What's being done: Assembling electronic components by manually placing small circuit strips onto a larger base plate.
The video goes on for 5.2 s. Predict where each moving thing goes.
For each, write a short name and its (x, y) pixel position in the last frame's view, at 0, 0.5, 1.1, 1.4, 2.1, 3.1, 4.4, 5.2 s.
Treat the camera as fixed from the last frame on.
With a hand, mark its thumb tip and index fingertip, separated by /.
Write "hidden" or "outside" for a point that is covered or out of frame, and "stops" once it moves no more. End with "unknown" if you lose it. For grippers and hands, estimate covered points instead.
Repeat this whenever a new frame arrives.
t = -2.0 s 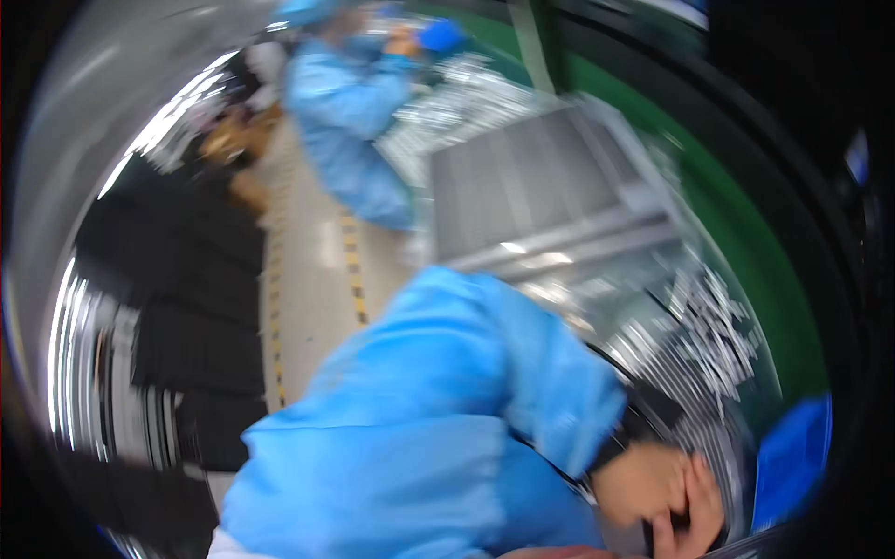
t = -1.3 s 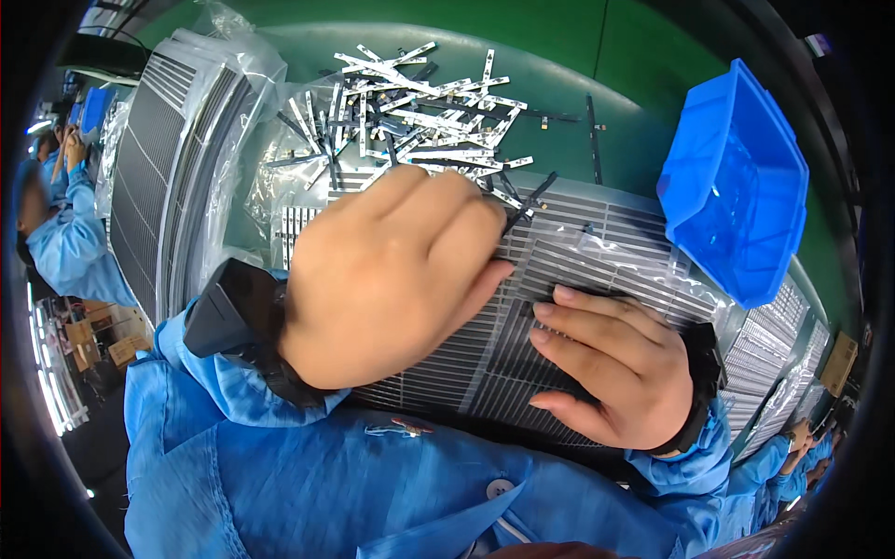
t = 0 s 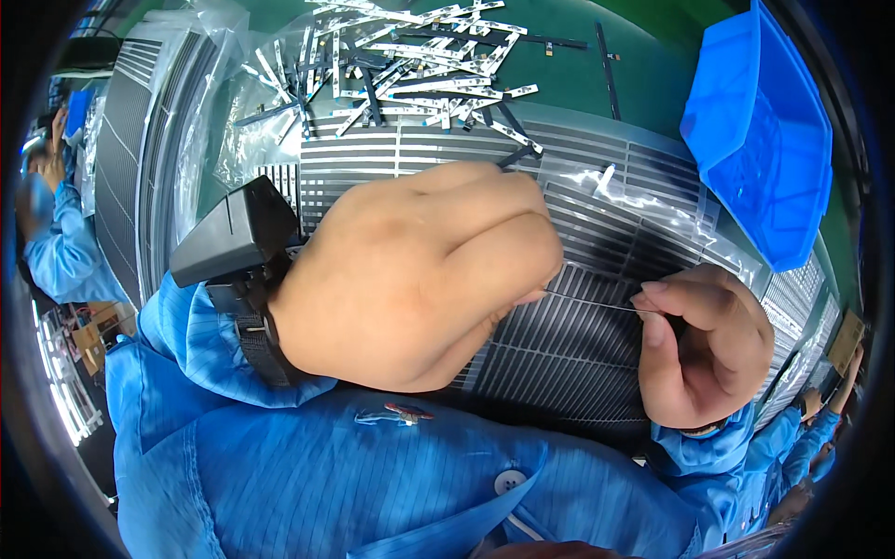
thin black-and-white circuit strip: (590, 302) (574, 319) hidden hidden hidden (591, 301) (619, 215) hidden
left hand: (514, 290)/(517, 276) (512, 281)/(518, 275) (538, 420)/(538, 419) (516, 428)/(530, 424) (555, 417)/(550, 404) (536, 291)/(534, 282) (513, 249)/(535, 201) (542, 235)/(547, 202)
right hand: (645, 317)/(653, 301) (615, 353)/(617, 337) (587, 424)/(581, 404) (586, 413)/(577, 389) (598, 352)/(606, 323) (613, 326)/(629, 307) (657, 248)/(658, 226) (663, 249)/(660, 225)

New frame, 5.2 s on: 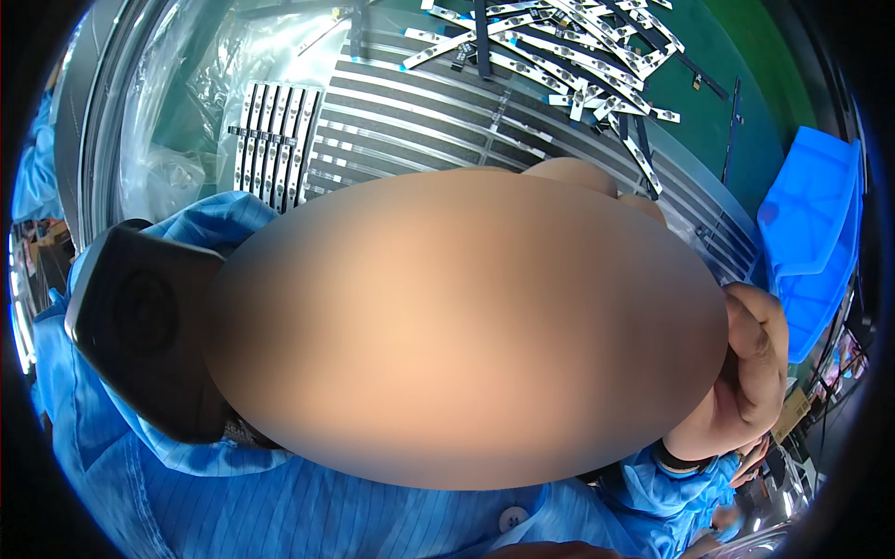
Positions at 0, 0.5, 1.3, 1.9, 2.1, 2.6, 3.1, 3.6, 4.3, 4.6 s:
small black-striped base sheet: (649, 328) (649, 328) (649, 328) (649, 328) (649, 328) (649, 328) (649, 328) (649, 328) (613, 399) (623, 428)
thin black-and-white circuit strip: hidden hidden (661, 255) (658, 257) (666, 264) (625, 253) (630, 251) (624, 250) hidden hidden
thin black circuit strip with blue tab: hidden hidden hidden hidden hidden hidden hidden hidden (618, 266) (604, 238)
left hand: (618, 276)/(658, 253) (597, 280)/(631, 253) (526, 293)/(603, 231) (539, 273)/(644, 246) (544, 285)/(649, 257) (483, 258)/(598, 241) (495, 268)/(617, 236) (500, 253)/(606, 229) (503, 301)/(615, 281) (506, 321)/(609, 287)
right hand: (701, 310)/(713, 291) (701, 307)/(713, 289) (685, 297)/(704, 279) (690, 298)/(707, 280) (701, 317)/(717, 300) (661, 342)/(667, 305) (657, 336)/(674, 284) (639, 328)/(693, 256) (551, 457)/(678, 410) (536, 504)/(666, 451)

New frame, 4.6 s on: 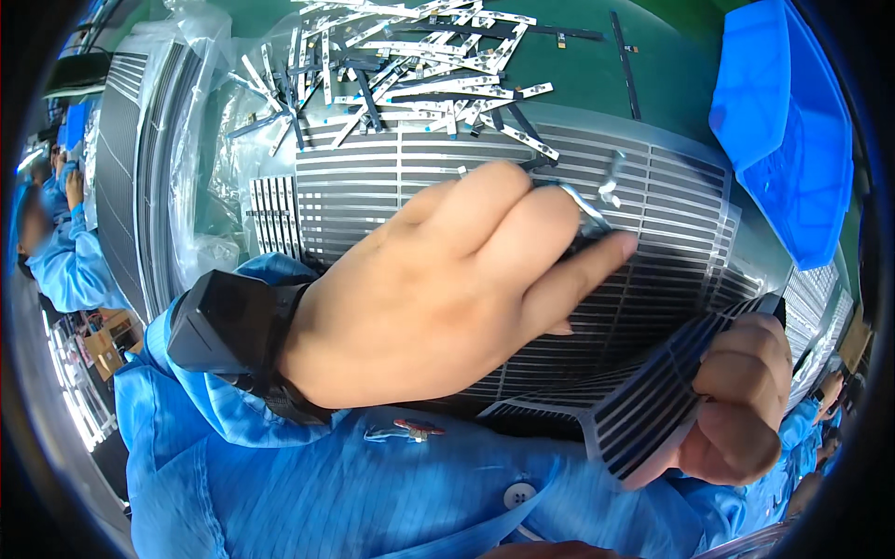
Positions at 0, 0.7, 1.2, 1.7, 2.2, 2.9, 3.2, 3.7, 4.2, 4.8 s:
blue plastic bin: (783, 133) (783, 133) (783, 133) (798, 102) (798, 111) (790, 164) stops
small black-striped base sheet: (660, 391) (609, 306) (611, 302) (630, 306) stops
thin black-and-white circuit strip: hidden hidden hidden hidden hidden (624, 326) (616, 314) (618, 339) (600, 345) hidden
thin black circuit strip with blue tab: (587, 210) (530, 243) stops
left hand: (523, 314)/(606, 255) (470, 250)/(499, 220) (437, 252)/(459, 222) (526, 278)/(552, 277) (537, 280)/(557, 280) (553, 317)/(583, 311) (551, 328)/(582, 308) (561, 344)/(586, 320) (547, 317)/(580, 306) (555, 399)/(562, 404)
right hand: (592, 486)/(705, 405) (641, 310)/(639, 258) (643, 315)/(648, 255) (687, 260)/(755, 180) (726, 241)/(766, 200) (604, 436)/(602, 434) (610, 363)/(642, 319) (645, 349)/(650, 335) (636, 367)/(638, 354) (600, 399)/(623, 373)

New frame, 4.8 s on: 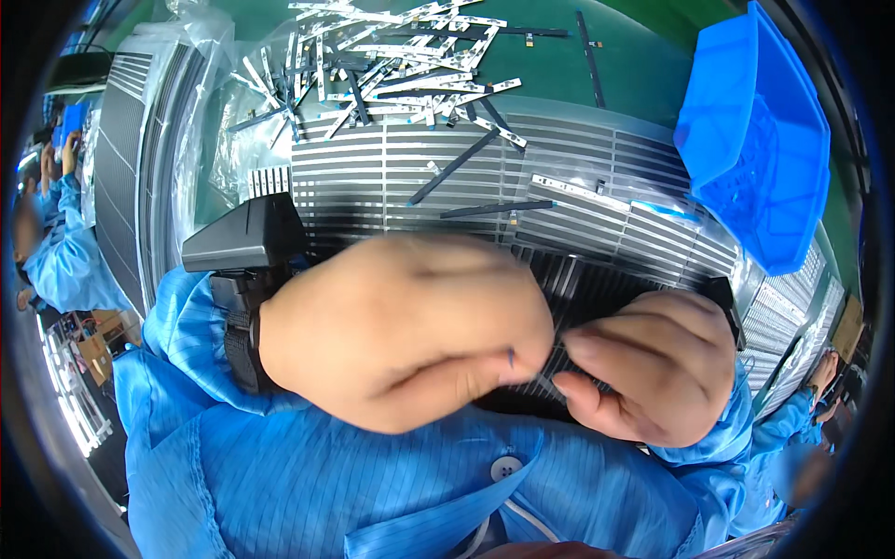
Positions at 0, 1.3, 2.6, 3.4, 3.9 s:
thin black-and-white circuit strip: hidden (513, 332) (507, 335) (505, 334) (497, 343)
left hand: (507, 370)/(516, 376) (740, 100)/(767, 123) (737, 130)/(760, 128) (730, 120)/(775, 119) (639, 175)/(679, 175)
right hand: (563, 378)/(579, 349) (549, 354)/(564, 339) (546, 352)/(547, 329) (547, 350)/(545, 327) (541, 361)/(533, 338)

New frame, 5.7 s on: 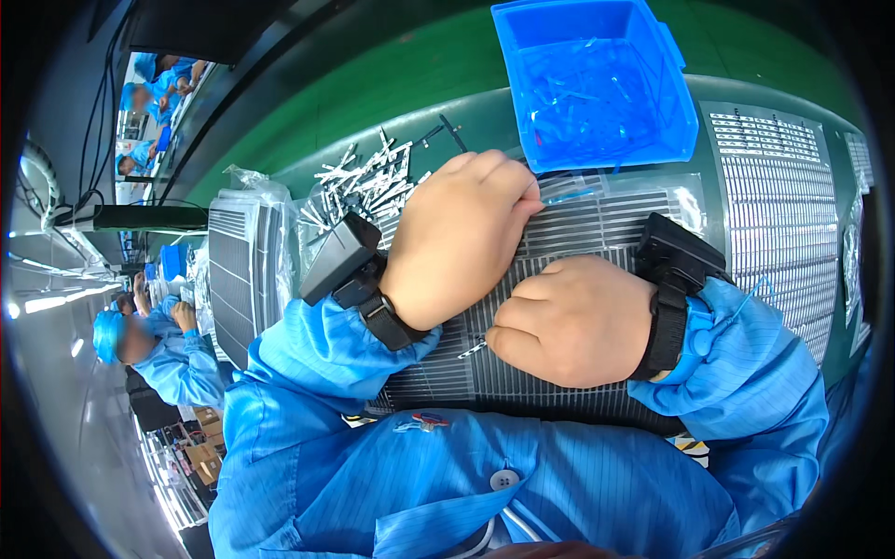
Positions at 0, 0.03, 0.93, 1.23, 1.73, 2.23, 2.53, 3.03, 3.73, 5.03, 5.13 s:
thin black-and-white circuit strip: (474, 349) (475, 349) (490, 368) (479, 362) (478, 365) (477, 356) (479, 349) (515, 240) (557, 234) hidden hidden
left hand: (525, 214)/(526, 198) (525, 217)/(530, 197) (573, 238)/(572, 222) (541, 170)/(565, 139) (555, 101)/(561, 100) (534, 56)/(575, 37) (463, 111)/(502, 60) (467, 284)/(473, 260) (473, 292)/(459, 262) (487, 288)/(475, 257) (490, 290)/(480, 257)
right hand: (524, 356)/(506, 338) (525, 356)/(507, 338) (541, 365)/(522, 358) (528, 368)/(529, 354) (518, 370)/(530, 355) (521, 359)/(515, 345) (525, 356)/(514, 342) (566, 247)/(561, 239) (587, 249)/(574, 232) (601, 235)/(585, 217) (602, 235)/(587, 217)

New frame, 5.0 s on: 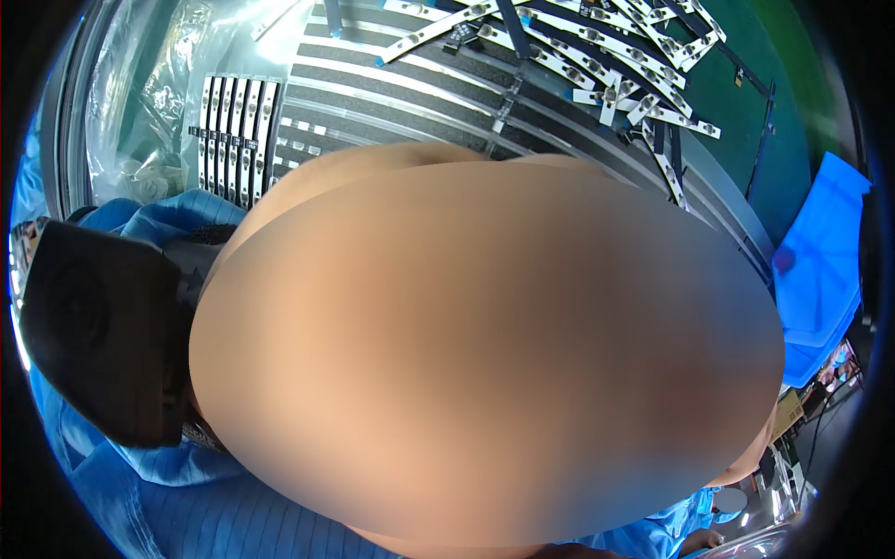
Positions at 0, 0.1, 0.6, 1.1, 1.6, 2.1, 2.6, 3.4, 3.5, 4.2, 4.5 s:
thin black-and-white circuit strip: hidden hidden (689, 348) (707, 382) (707, 284) (774, 313) hidden hidden hidden (788, 328) (788, 328)
left hand: (534, 300)/(587, 278) (537, 307)/(595, 286) (570, 363)/(655, 331) (605, 391)/(676, 372) (593, 289)/(672, 282) (673, 324)/(737, 310) (720, 411)/(750, 386) (696, 422)/(727, 410) (711, 411)/(732, 407) (724, 414)/(737, 400) (721, 497)/(717, 490)
right hand: (696, 357)/(710, 338) (698, 358)/(712, 341) (703, 367)/(716, 359) (695, 383)/(716, 385) (709, 314)/(725, 300) (724, 365)/(743, 342) (743, 383)/(756, 363) (701, 436)/(715, 421) (716, 430)/(736, 422) (739, 428)/(757, 420) (714, 461)/(725, 454)

